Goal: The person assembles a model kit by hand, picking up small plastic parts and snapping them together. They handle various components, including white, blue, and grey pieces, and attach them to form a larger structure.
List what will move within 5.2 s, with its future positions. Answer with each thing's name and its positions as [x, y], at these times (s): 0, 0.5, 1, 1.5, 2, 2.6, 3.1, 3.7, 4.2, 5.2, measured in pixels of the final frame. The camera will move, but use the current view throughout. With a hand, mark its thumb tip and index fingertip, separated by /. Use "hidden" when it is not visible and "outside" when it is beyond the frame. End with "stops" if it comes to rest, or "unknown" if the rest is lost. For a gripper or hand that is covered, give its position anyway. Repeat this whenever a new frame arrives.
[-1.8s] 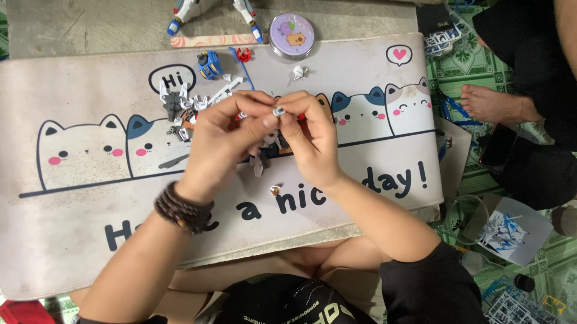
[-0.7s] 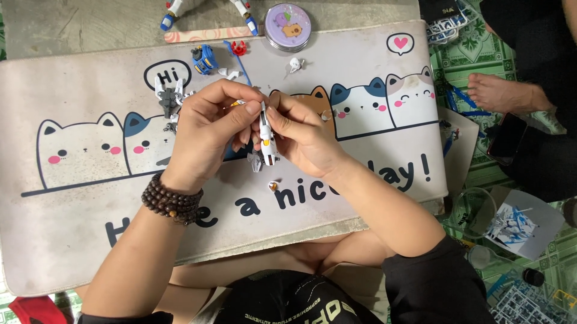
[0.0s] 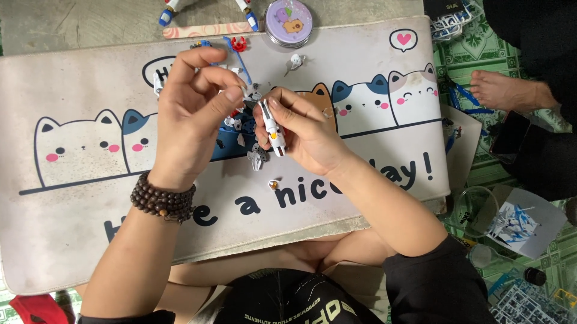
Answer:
white model leg assembly with yellow accent: [273, 130] [270, 130] [270, 131] [269, 126] [270, 121] [274, 105] [275, 124] [284, 139] [282, 123] [282, 120]
tiny white armor piece: [245, 91] [260, 99] [259, 98] [263, 94] [270, 91] [274, 95] hidden hidden hidden hidden
left hand: [236, 94]/[222, 54] [253, 104]/[242, 62] [252, 102]/[253, 68] [258, 94]/[261, 86] [267, 100]/[267, 91] [272, 102]/[273, 95] [272, 129]/[269, 116] [277, 143]/[273, 140] [276, 130]/[272, 122] [276, 127]/[271, 122]
right hand: [273, 104]/[266, 111] [273, 104]/[270, 111] [271, 105]/[264, 110] [272, 94]/[268, 105] [277, 91]/[272, 99] [280, 99]/[279, 104] [277, 122]/[278, 122] [285, 136]/[292, 129] [285, 121]/[286, 116] [288, 118]/[286, 110]

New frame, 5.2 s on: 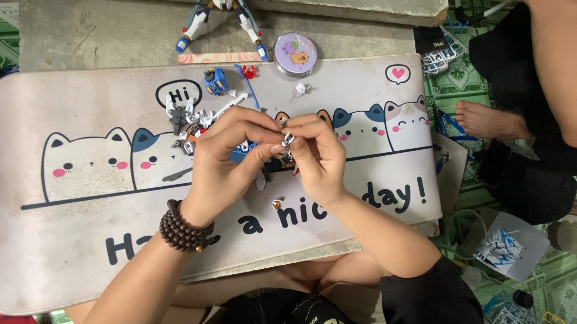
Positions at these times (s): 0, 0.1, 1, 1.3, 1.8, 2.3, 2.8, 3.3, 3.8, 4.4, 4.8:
white model leg assembly with yellow accent: [288, 143] [288, 146] [287, 154] [284, 146] [291, 137] [283, 130] [279, 127] [274, 126] [273, 124] [290, 143] [295, 150]
left hand: [282, 150]/[278, 145] [283, 153]/[278, 147] [283, 148]/[286, 148] [283, 139]/[288, 141] [281, 138]/[284, 136] [272, 132]/[276, 128] [273, 129]/[273, 128] [270, 128]/[269, 128] [264, 121]/[261, 118] [268, 121]/[276, 129] [262, 125]/[274, 138]
right hand: [292, 141]/[291, 134] [291, 144]/[294, 138] [276, 164]/[289, 139] [273, 159]/[288, 132] [276, 148]/[292, 126] [283, 138]/[284, 117] [279, 136]/[281, 116] [280, 134]/[272, 115] [283, 123]/[271, 116] [286, 122]/[280, 130] [283, 136]/[278, 134]

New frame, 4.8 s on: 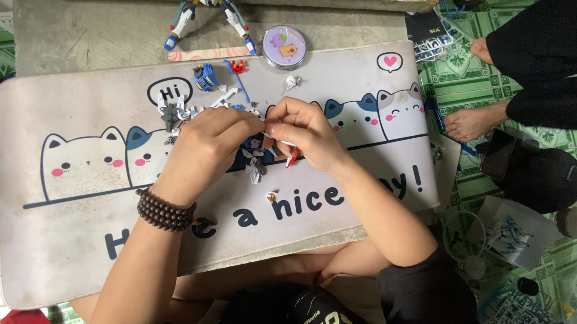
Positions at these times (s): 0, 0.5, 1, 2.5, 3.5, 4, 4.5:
white model leg assembly with yellow accent: [283, 141] [277, 136] [274, 136] [283, 139] [283, 133] [275, 125] [288, 127]
left hand: [247, 116]/[260, 129] [257, 132]/[264, 132] [259, 135]/[265, 134] [266, 151]/[268, 141] [260, 137]/[268, 137] [249, 118]/[249, 111] [248, 118]/[251, 113]
right hand: [272, 128]/[267, 126] [267, 135]/[268, 128] [270, 136]/[271, 129] [275, 144]/[269, 139] [274, 139]/[269, 127] [266, 138]/[265, 119] [266, 130]/[272, 118]

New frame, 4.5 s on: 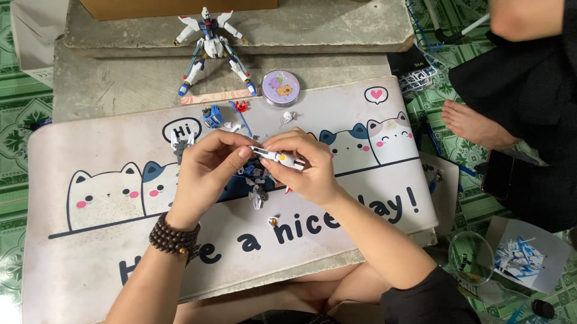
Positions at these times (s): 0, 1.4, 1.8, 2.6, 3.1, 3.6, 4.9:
white model leg assembly with yellow accent: [282, 158] [284, 167] [287, 166] [286, 155] [281, 154] [273, 159] [269, 169]
tiny white armor piece: [253, 148] [261, 161] [261, 162] [255, 155] [252, 153] [253, 148] [138, 120]
left hand: [248, 152]/[251, 148] [259, 169]/[248, 149] [258, 167]/[260, 157] [255, 155]/[255, 152] [251, 153]/[250, 146] [250, 150]/[248, 143] [131, 132]/[134, 126]
right hand: [263, 162]/[267, 151] [265, 165]/[267, 158] [269, 166]/[269, 155] [278, 159]/[274, 146] [269, 160]/[268, 145] [260, 165]/[264, 143] [262, 173]/[270, 166]

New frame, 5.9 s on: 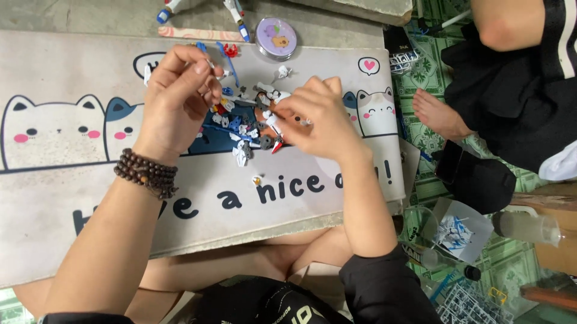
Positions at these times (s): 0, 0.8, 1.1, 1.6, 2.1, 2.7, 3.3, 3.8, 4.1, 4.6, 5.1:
tiny white armor piece: [211, 65] [230, 76] [252, 104] [257, 112] [256, 121] [258, 141] [261, 127] [256, 108] [255, 106] [247, 97] [254, 99]
red, white and grey model foot: [278, 144] [281, 149] [277, 119] [265, 118] [264, 125] [263, 144] [265, 133] [266, 118] [268, 119] [268, 115] [265, 104]
left hand: [203, 65]/[202, 62] [225, 81]/[226, 72] [246, 106]/[252, 99] [251, 114]/[258, 108] [255, 122]/[260, 116] [257, 141]/[259, 138] [257, 128]/[264, 127] [250, 107]/[257, 103] [249, 104]/[257, 100] [240, 93]/[250, 86] [252, 93]/[257, 93]
right hand: [274, 120]/[273, 113] [286, 151]/[286, 141] [283, 124]/[286, 103] [272, 116]/[275, 103] [271, 119]/[274, 107] [269, 147]/[277, 132] [273, 132]/[280, 121] [277, 113]/[281, 106] [279, 108]/[283, 104] [278, 109]/[281, 103] [268, 112]/[278, 100]

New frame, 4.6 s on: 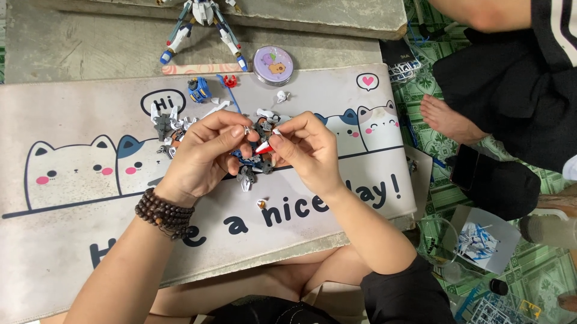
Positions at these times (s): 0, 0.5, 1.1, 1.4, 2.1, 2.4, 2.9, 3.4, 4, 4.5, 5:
tiny white armor piece: [246, 131] [253, 133] [253, 138] [255, 137] [259, 135] [259, 134] hidden hidden hidden hidden hidden
red, white and grey model foot: [268, 144] [264, 134] [262, 136] [263, 134] [268, 139] [270, 135] [259, 137] [266, 150] [251, 145] stops
left hand: [239, 127]/[249, 120] [250, 127]/[255, 126] [253, 135]/[252, 130] [254, 137]/[252, 134] [256, 139]/[257, 131] [255, 132]/[254, 128] [236, 120]/[237, 119] [153, 86]/[157, 88] [160, 93]/[163, 94] [208, 113]/[205, 113] [226, 126]/[227, 123]
right hand: [275, 141]/[279, 134] [267, 144]/[275, 132] [265, 146]/[264, 142] [268, 142]/[266, 139] [264, 138]/[263, 131] [263, 142]/[269, 129] [266, 139]/[262, 131] [275, 165]/[271, 145] outside [368, 298]/[319, 252] [271, 131]/[266, 113]

